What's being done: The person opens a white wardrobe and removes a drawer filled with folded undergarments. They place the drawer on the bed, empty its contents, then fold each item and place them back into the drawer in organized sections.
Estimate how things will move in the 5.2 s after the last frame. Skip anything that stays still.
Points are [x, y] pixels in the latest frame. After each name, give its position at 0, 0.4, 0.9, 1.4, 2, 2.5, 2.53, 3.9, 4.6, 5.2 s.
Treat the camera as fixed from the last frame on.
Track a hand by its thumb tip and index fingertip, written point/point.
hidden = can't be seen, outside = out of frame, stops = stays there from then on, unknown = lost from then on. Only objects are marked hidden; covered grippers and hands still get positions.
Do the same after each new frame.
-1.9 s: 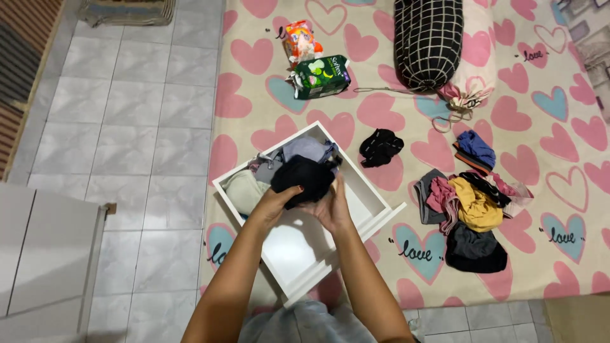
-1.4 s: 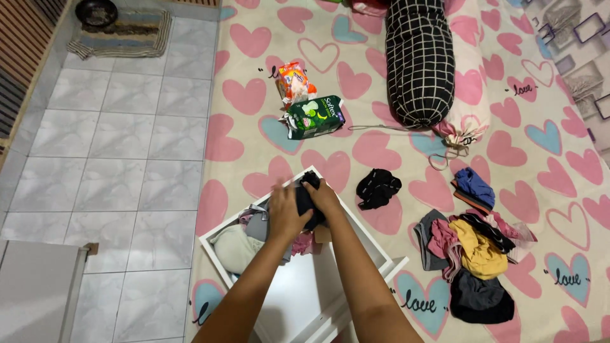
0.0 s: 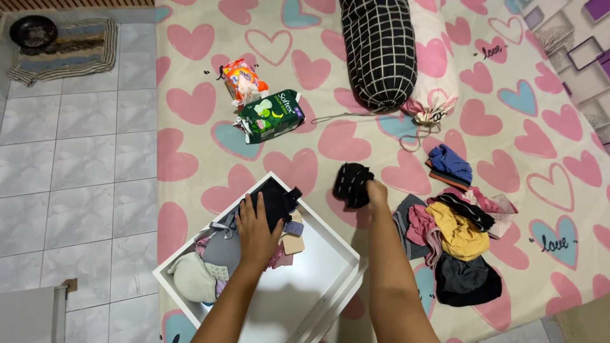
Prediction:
black bra: [274, 202] [270, 188] stops
black underwear with lettered waistband: [354, 185] [335, 219] outside [438, 342] [389, 284] [380, 271] [379, 272] [265, 294] [269, 284] [248, 306]
left hand: [281, 220]/[259, 193] [303, 228]/[315, 221] [332, 299]/[328, 279] [397, 285]/[392, 266] [364, 311]/[363, 294] [350, 260]/[340, 255] [351, 261]/[341, 257] [191, 255]/[196, 247] [261, 220]/[247, 195] [282, 225]/[253, 196]
right hand: [365, 178]/[361, 177] [370, 200]/[360, 193] [358, 304]/[355, 243] [436, 285]/[428, 271] [399, 307]/[398, 302] [382, 262]/[382, 257] [381, 262]/[382, 258] [265, 274]/[259, 262] [266, 283]/[267, 248] [347, 227]/[340, 220]

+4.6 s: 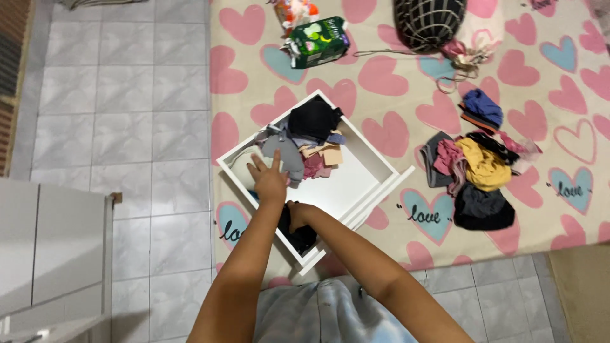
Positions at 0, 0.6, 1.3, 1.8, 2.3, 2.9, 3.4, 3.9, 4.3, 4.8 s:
mustard yellow underwear: [483, 165] [483, 165] [462, 171] [490, 151] [363, 151] [319, 187] [332, 172] [320, 182] [310, 196] [310, 196]
pink satin bra: [521, 151] [521, 151] [521, 151] [521, 151] [521, 151] [521, 151] [521, 151] [508, 147] [499, 156] [548, 125]
black underwear with gray waistband: [495, 147] [495, 147] [495, 147] [495, 147] [495, 147] [495, 147] [462, 157] [445, 178] stops
left hand: [291, 172]/[278, 147] [315, 172]/[289, 144] [350, 208]/[331, 190] [389, 192]/[372, 161] [330, 164]/[326, 145] [317, 205]/[309, 220] [317, 170]/[298, 163] [333, 190]/[320, 196] [410, 179]/[399, 173] [435, 128]/[429, 129]
right hand: [291, 234]/[290, 204] [376, 176]/[369, 171] [442, 187]/[469, 165] [477, 170]/[486, 171] [387, 188]/[389, 175] [441, 173]/[440, 171] [437, 165]/[459, 153] [514, 165]/[514, 163] [488, 166]/[484, 170] [535, 146]/[544, 124]

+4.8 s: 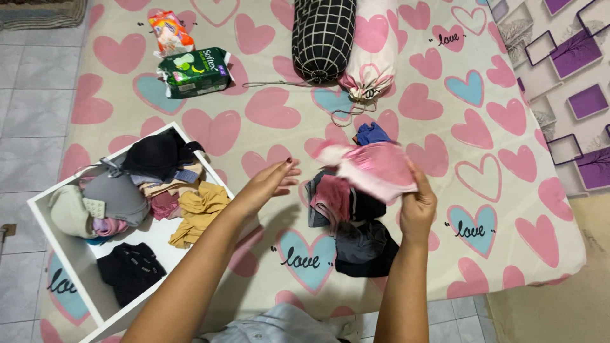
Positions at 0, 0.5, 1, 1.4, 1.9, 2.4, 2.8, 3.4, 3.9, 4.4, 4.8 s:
pink satin bra: [375, 169] [240, 231] [120, 250] [16, 226] [56, 220] [40, 211] [62, 209] [64, 207] [91, 205] [83, 201] [84, 201]
left hand: [287, 164]/[298, 163] [242, 227]/[255, 185] [116, 258]/[126, 212] [39, 245]/[40, 211] [58, 233]/[61, 221] [79, 240]/[48, 192] [92, 236]/[82, 194] [97, 233]/[83, 189] [103, 230]/[79, 189] [99, 228]/[70, 186] [98, 227]/[61, 184]
right hand: [405, 186]/[410, 164] [306, 188]/[300, 149] [217, 250]/[208, 229] [104, 183]/[85, 178] [125, 190]/[126, 177] [62, 213]/[70, 200] [104, 204]/[107, 192] [80, 198]/[77, 184] [101, 189]/[114, 180] [120, 178]/[125, 160] [129, 174]/[134, 151]

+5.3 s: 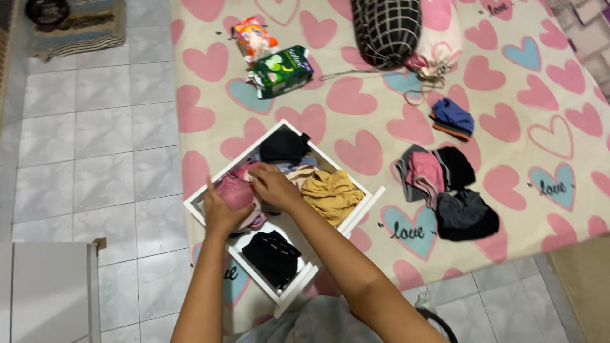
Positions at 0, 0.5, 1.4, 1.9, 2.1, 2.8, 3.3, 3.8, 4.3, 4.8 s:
pink satin bra: [236, 191] [221, 195] stops
blue briefs with orange waistband: [452, 118] [452, 118] [427, 114] [427, 113] [456, 125] [376, 230] [392, 205] [355, 206] [351, 196] [382, 263]
left hand: [254, 207]/[204, 177] [332, 204]/[307, 166] [395, 177]/[393, 149] [398, 190]/[392, 168] [380, 167]/[402, 173] [327, 194]/[327, 177] [395, 220]/[375, 175] [314, 178]/[327, 173] [346, 200]/[331, 169] [342, 201]/[343, 174]
right hand: [253, 178]/[252, 169] [392, 174]/[386, 172] [428, 120]/[417, 133] [438, 112]/[433, 94] [457, 143]/[446, 120] [403, 248]/[385, 232] [388, 160]/[366, 166] [356, 211]/[359, 183] [361, 186]/[366, 161] [370, 230]/[358, 198]

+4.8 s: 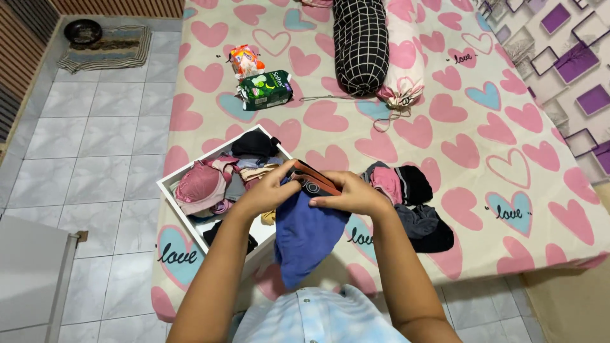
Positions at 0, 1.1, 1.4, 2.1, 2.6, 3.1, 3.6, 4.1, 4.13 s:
blue briefs with orange waistband: [307, 221] [274, 223] [247, 215] [231, 218] [236, 216] stops
black underwear with gray waistband: [415, 185] [415, 185] [415, 185] [415, 185] [415, 185] [412, 176] [428, 164] [366, 162] [362, 164]
left hand: [298, 186]/[303, 164] [275, 219]/[284, 211] [221, 197]/[230, 197] [258, 230]/[242, 209] [280, 199]/[266, 193] [333, 221]/[328, 214] [364, 234]/[363, 229] [361, 176]/[359, 176] [356, 177]/[354, 176]
right hand: [312, 205]/[307, 179] [279, 216]/[280, 206] [257, 208]/[260, 205] [263, 193]/[269, 190] [390, 201]/[387, 201] [427, 176]/[429, 180] [426, 171]/[428, 168] [373, 189]/[366, 181] [374, 186]/[364, 181]

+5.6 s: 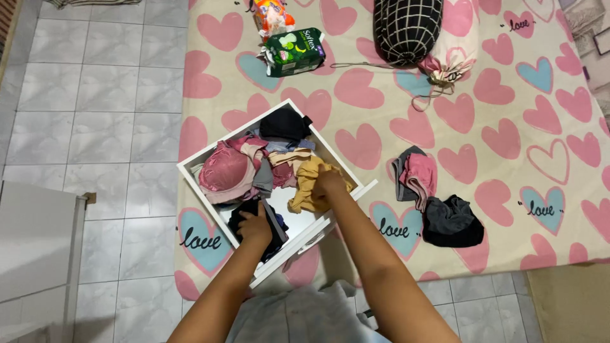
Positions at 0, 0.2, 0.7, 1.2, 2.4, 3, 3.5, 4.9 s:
mustard yellow underwear: [313, 184] [313, 182] [327, 183] stops
black underwear with gray waistband: [255, 227] [255, 226] [252, 228] [281, 226] [281, 226] [281, 226] [281, 226] [250, 231]
dark gray underwear: [448, 214] [448, 214] [448, 214] [418, 198] [407, 231] [383, 245] [367, 228] [400, 211]
left hand: [265, 228]/[258, 201] [262, 226]/[256, 199] [265, 222]/[245, 208] [391, 210]/[391, 194] [397, 204]/[409, 181] [356, 267]/[364, 258] [357, 239]/[352, 220] [253, 226]/[230, 211]
right hand: [315, 199]/[323, 165] [314, 202]/[318, 164] [408, 190]/[418, 184] [436, 195]/[426, 188] [412, 224]/[409, 218] [402, 264]/[399, 259] [371, 226]/[377, 210] [407, 208]/[404, 196]

